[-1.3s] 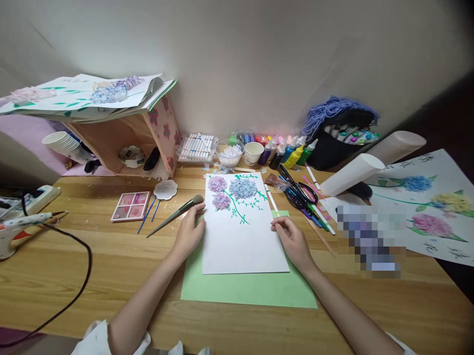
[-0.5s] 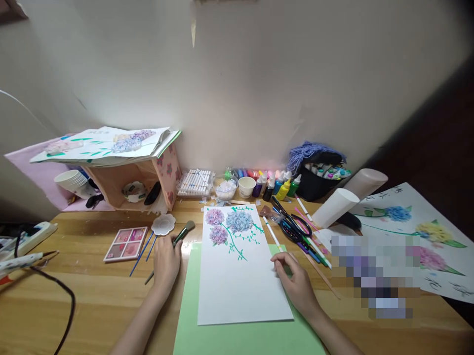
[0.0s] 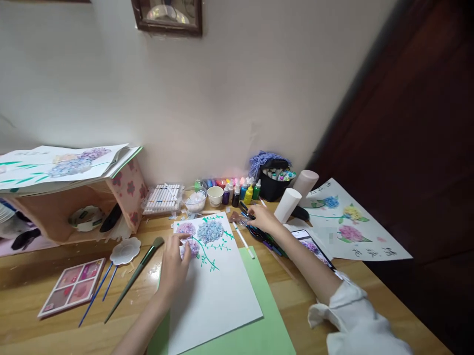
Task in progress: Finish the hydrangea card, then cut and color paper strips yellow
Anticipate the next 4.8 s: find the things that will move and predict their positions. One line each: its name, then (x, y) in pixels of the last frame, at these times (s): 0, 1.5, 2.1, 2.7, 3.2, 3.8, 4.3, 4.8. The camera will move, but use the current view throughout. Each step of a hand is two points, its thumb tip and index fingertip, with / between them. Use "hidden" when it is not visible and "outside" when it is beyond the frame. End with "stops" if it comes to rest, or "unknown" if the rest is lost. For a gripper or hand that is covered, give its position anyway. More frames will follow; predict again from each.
small clear bag of brown clay: (237, 217) (249, 260) (253, 263) (250, 265) (248, 268) (249, 273) (263, 273) (248, 262)
piece of brown clay: hidden hidden hidden hidden hidden hidden (274, 257) (263, 258)
left hand: (187, 243)/(189, 238) (262, 270)/(258, 244) (256, 269)/(254, 254) (248, 264)/(244, 261) (251, 268)/(247, 261) (250, 279)/(249, 278) (272, 275)/(261, 283) (257, 268)/(250, 270)
right hand: (249, 219)/(247, 214) (257, 252)/(261, 257) (263, 253)/(268, 258) (254, 263)/(249, 252) (249, 267)/(247, 260) (251, 277)/(247, 269) (284, 254)/(277, 261) (259, 259)/(256, 256)

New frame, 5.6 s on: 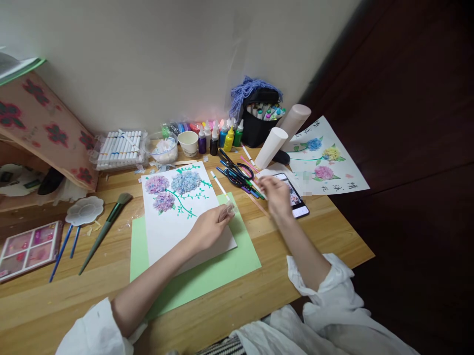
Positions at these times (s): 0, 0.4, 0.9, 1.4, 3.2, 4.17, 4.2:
small clear bag of brown clay: (226, 212) (233, 192) hidden hidden (233, 203) stops
piece of brown clay: (261, 184) (254, 190) (237, 201) (218, 213) hidden hidden hidden
left hand: (233, 212)/(228, 222) (240, 198)/(233, 193) (238, 211)/(245, 199) (215, 209)/(220, 211) unknown
right hand: (258, 182)/(257, 186) (258, 185)/(250, 183) (237, 204)/(229, 196) (223, 214)/(222, 210) (167, 275)/(160, 231) (199, 221)/(197, 220) (199, 222)/(196, 221)

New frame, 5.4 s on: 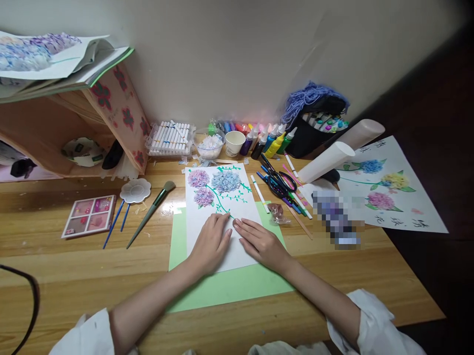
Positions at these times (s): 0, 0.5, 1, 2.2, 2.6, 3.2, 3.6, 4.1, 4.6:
left hand: (231, 230)/(234, 217) (242, 248)/(243, 222) (252, 262)/(245, 223) unknown
right hand: (243, 240)/(232, 226) (257, 228)/(251, 216) (258, 223)/(253, 215) unknown

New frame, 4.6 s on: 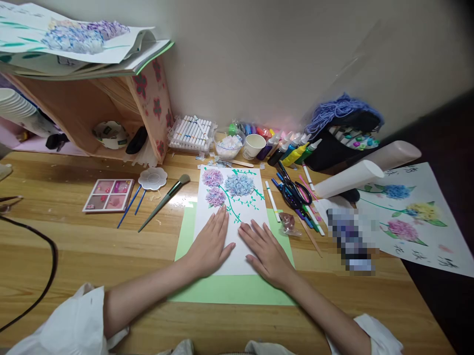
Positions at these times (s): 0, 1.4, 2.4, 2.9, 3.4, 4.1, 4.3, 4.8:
piece of brown clay: (241, 230) (249, 233) (250, 233) (249, 233) (253, 230) (257, 229) (255, 229) (249, 229)
left hand: (235, 244)/(232, 215) (241, 257)/(256, 236) (245, 261)/(256, 232) (242, 266)/(254, 237) (246, 273)/(258, 236) (248, 273)/(262, 236) (248, 276)/(259, 235) (246, 278)/(253, 241)
right hand: (245, 254)/(238, 230) (268, 235)/(259, 230) (268, 242)/(255, 231) (271, 249)/(257, 233) (347, 254)/(362, 241) (294, 253)/(292, 239) (271, 245)/(267, 225) (266, 250)/(251, 234)

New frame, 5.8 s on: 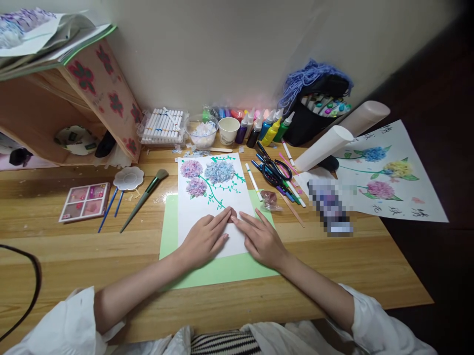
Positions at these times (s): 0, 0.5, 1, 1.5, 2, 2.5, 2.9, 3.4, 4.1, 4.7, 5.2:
left hand: (228, 236)/(235, 215) (231, 248)/(235, 219) (227, 244)/(227, 213) (221, 236)/(220, 209) (221, 236)/(221, 211) (226, 241)/(228, 215) (222, 240)/(224, 213) (221, 240)/(222, 215) (225, 244)/(231, 221) (220, 240)/(226, 214) (220, 237)/(223, 213)
right hand: (247, 236)/(232, 220) (249, 230)/(233, 214) (238, 234)/(228, 215) (235, 239)/(225, 220) (237, 243)/(223, 225) (246, 235)/(234, 222) (230, 251)/(225, 220) (229, 253)/(222, 217) (233, 236)/(230, 212) (238, 240)/(227, 221) (236, 248)/(224, 222)

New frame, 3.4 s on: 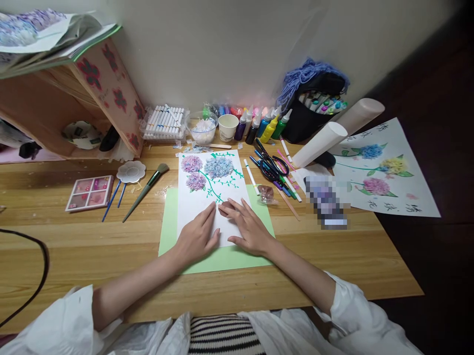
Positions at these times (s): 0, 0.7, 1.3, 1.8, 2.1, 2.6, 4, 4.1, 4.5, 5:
left hand: (218, 230)/(220, 207) (222, 234)/(228, 212) (217, 230)/(223, 206) (217, 227)/(221, 205) (218, 230)/(224, 207) (224, 241)/(234, 217) (217, 226)/(220, 206) stops
right hand: (225, 241)/(220, 209) (229, 226)/(227, 204) (234, 231)/(224, 212) (232, 238)/(221, 213) (233, 233)/(222, 211) (245, 220)/(232, 209) (239, 234)/(222, 225) (238, 234)/(221, 223) (232, 237)/(220, 216) (234, 238)/(220, 223)

